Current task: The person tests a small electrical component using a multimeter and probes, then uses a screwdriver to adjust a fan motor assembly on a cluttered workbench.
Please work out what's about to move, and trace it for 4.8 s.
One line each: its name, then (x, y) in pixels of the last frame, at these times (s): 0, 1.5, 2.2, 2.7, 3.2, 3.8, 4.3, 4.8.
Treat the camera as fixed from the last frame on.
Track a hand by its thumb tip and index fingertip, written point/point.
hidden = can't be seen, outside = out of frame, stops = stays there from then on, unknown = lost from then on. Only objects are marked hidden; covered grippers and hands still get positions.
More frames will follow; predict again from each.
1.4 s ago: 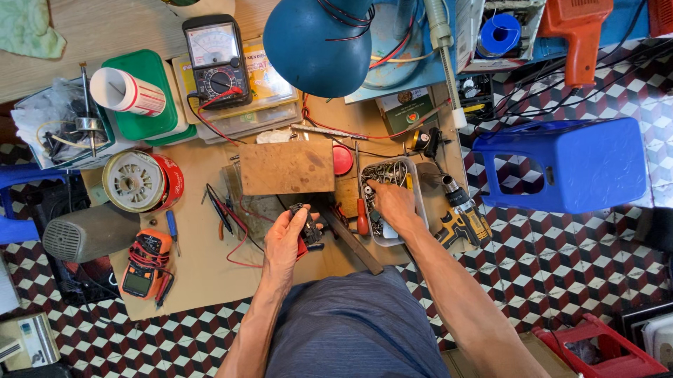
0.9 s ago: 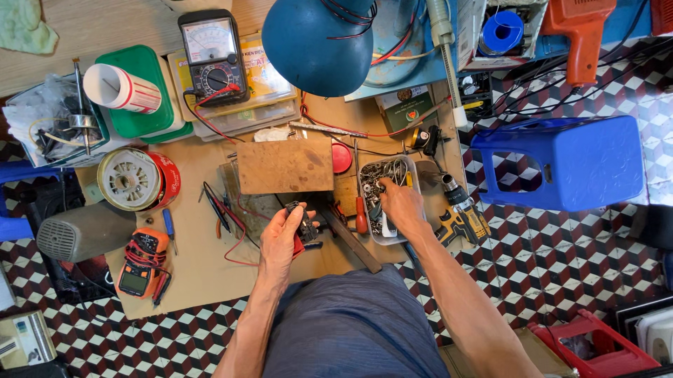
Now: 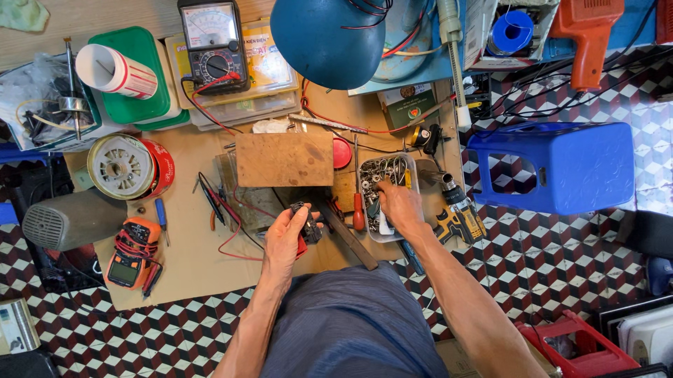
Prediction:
black and red trigger switch: (305, 226) (313, 232) (320, 243) (326, 239) (329, 242) (327, 245) (345, 220) (354, 217)
small metal screw: hidden hidden hidden hidden hidden hidden (383, 185) (357, 194)
left hand: (301, 210)/(310, 206) (309, 215)/(318, 211) (314, 223)/(323, 219) (321, 223)/(329, 219) (323, 225)/(331, 221) (319, 230)/(327, 225) (347, 218)/(351, 204) (357, 215)/(356, 195)
right hand: (382, 192)/(379, 182) (377, 186)/(365, 178) (368, 189)/(364, 178) (377, 194)/(378, 191) (364, 190)/(365, 189) (371, 184)/(371, 184) (394, 187)/(388, 182) (366, 198)/(363, 192)

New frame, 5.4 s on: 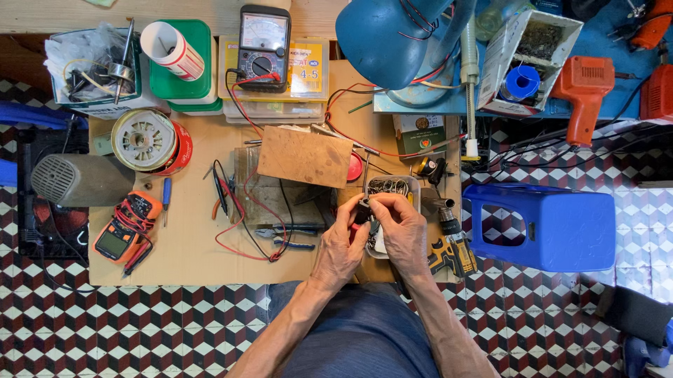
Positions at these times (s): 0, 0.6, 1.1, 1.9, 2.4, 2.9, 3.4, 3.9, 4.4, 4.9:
left hand: (366, 226)/(359, 195) (370, 224)/(363, 196) (374, 221)/(368, 195) (377, 223)/(371, 192) (379, 226)/(370, 193) (370, 219)/(365, 199) (369, 220)/(364, 199) (366, 219)/(368, 204) (362, 212)/(368, 200) (350, 206)/(366, 201)
right hand: (373, 205)/(371, 200) (382, 198)/(379, 196) (385, 200)/(382, 197) (387, 199)/(384, 197) (387, 200)/(382, 198) (379, 202)/(373, 202) (380, 204)/(374, 204) (378, 205)/(375, 205) (384, 201)/(373, 204) (382, 210)/(371, 204)

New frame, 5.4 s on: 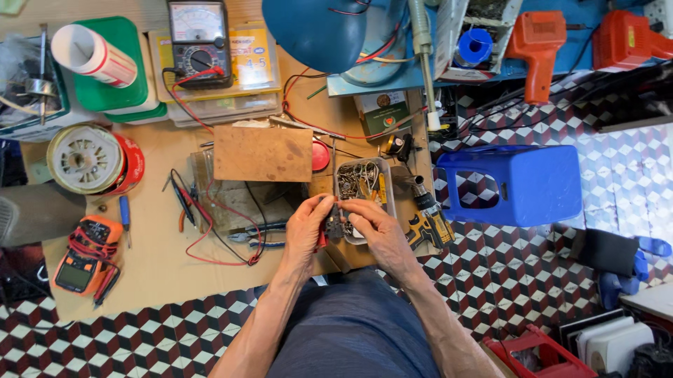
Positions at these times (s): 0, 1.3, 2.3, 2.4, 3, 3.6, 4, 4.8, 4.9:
black and red trigger switch: (331, 224) (233, 258) (291, 244) (287, 251) (129, 285) (126, 284) (159, 224) (237, 249) (237, 251)
left hand: (326, 201)/(332, 198) (214, 237)/(224, 230) (294, 245)/(299, 237) (291, 252)/(297, 243) (122, 269)/(139, 263) (115, 271)/(136, 271) (146, 217)/(167, 191) (233, 240)/(247, 214) (237, 244)/(249, 218)
right hand: (357, 218)/(349, 208) (323, 204)/(326, 205) (304, 195)/(293, 199) (304, 201)/(293, 206) (149, 224)/(160, 221) (126, 232)/(126, 221) (156, 208)/(165, 209) (256, 227)/(255, 222) (255, 232)/(259, 225)

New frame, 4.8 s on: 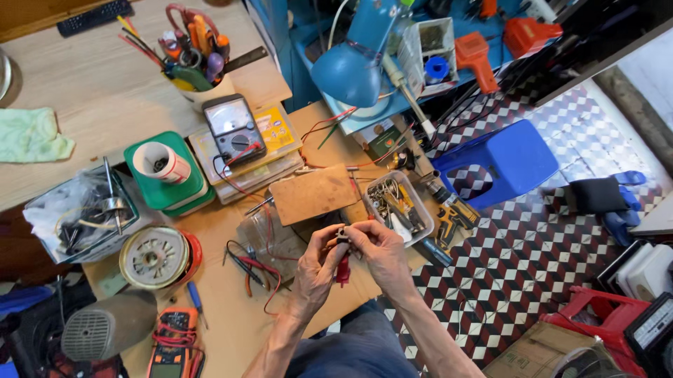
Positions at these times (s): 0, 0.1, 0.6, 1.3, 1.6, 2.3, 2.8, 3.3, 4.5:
black and red trigger switch: (344, 255) (346, 255) (344, 257) (335, 250) (329, 225) (324, 181) (319, 179) (322, 177) (332, 182)
small metal screw: (343, 231) (345, 232) (345, 232) (336, 226) (334, 201) hidden hidden hidden (327, 168)
left hand: (342, 246)/(341, 228) (346, 248)/(344, 230) (334, 242)/(346, 236) (322, 233)/(338, 230) (315, 210)/(334, 208) (314, 167)/(329, 170) (309, 162)/(320, 160) (313, 163)/(324, 159) (329, 186)/(325, 171)
right hand: (351, 234)/(346, 234) (354, 235)/(352, 232) (354, 232)/(348, 232) (344, 226)/(341, 221) (342, 200)/(339, 197) (337, 163)/(335, 156) (339, 160)/(336, 160) (332, 161)/(330, 160) (334, 165)/(331, 167)

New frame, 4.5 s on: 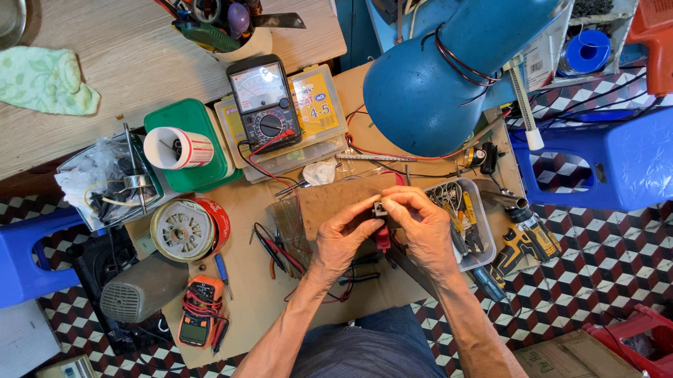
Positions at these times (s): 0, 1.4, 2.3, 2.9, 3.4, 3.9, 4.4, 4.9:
black and red trigger switch: (381, 224) (367, 230) (271, 253) (332, 230) (348, 228) stops
purple-handled screwdriver: (239, 19) (239, 19) outside (406, 240) (428, 286) (422, 284) (426, 280) (426, 278)
left hand: (377, 226)/(376, 199) (356, 209)/(361, 189) (256, 242)/(271, 217) (339, 226)/(339, 216) (358, 224)/(352, 216) (358, 224)/(352, 216) (358, 226)/(354, 220) (361, 229)/(357, 219)
right hand: (389, 205)/(384, 202) (392, 188)/(378, 189) (273, 12)/outside (426, 271)/(430, 237) (446, 315)/(448, 288) (438, 313)/(440, 287) (453, 300)/(443, 282) (449, 294)/(440, 280)

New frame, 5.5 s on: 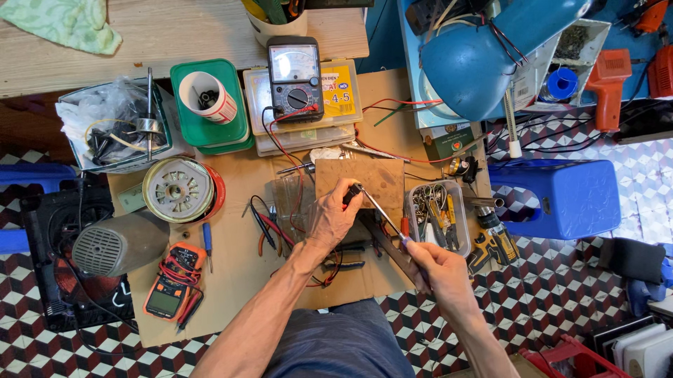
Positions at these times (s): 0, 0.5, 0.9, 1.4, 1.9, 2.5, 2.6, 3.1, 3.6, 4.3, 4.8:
black and red trigger switch: (351, 194) (350, 194) (349, 195) (348, 197) (349, 197) (351, 200) (350, 200) (349, 199) (350, 199) (367, 195) (380, 189)
purple-handled screwdriver: (406, 242) (405, 252) (400, 244) (399, 244) (396, 247) (401, 258) (403, 256) (398, 260) (394, 241) (403, 244) (401, 266)
left hand: (361, 193)/(356, 187) (360, 194)/(356, 186) (360, 195)/(356, 185) (359, 199)/(354, 187) (360, 200)/(355, 187) (363, 201)/(358, 188) (362, 203)/(358, 190) (361, 201)/(358, 189) (361, 201)/(357, 188) (374, 200)/(376, 177) (381, 201)/(377, 185)
right hand: (412, 244)/(401, 254) (406, 242)/(394, 248) (395, 249)/(398, 236) (393, 248)/(396, 235) (391, 250)/(385, 236) (397, 245)/(383, 240) (403, 237)/(380, 240) (390, 240)/(376, 243) (385, 234)/(381, 244) (398, 243)/(397, 232) (398, 243)/(378, 247)

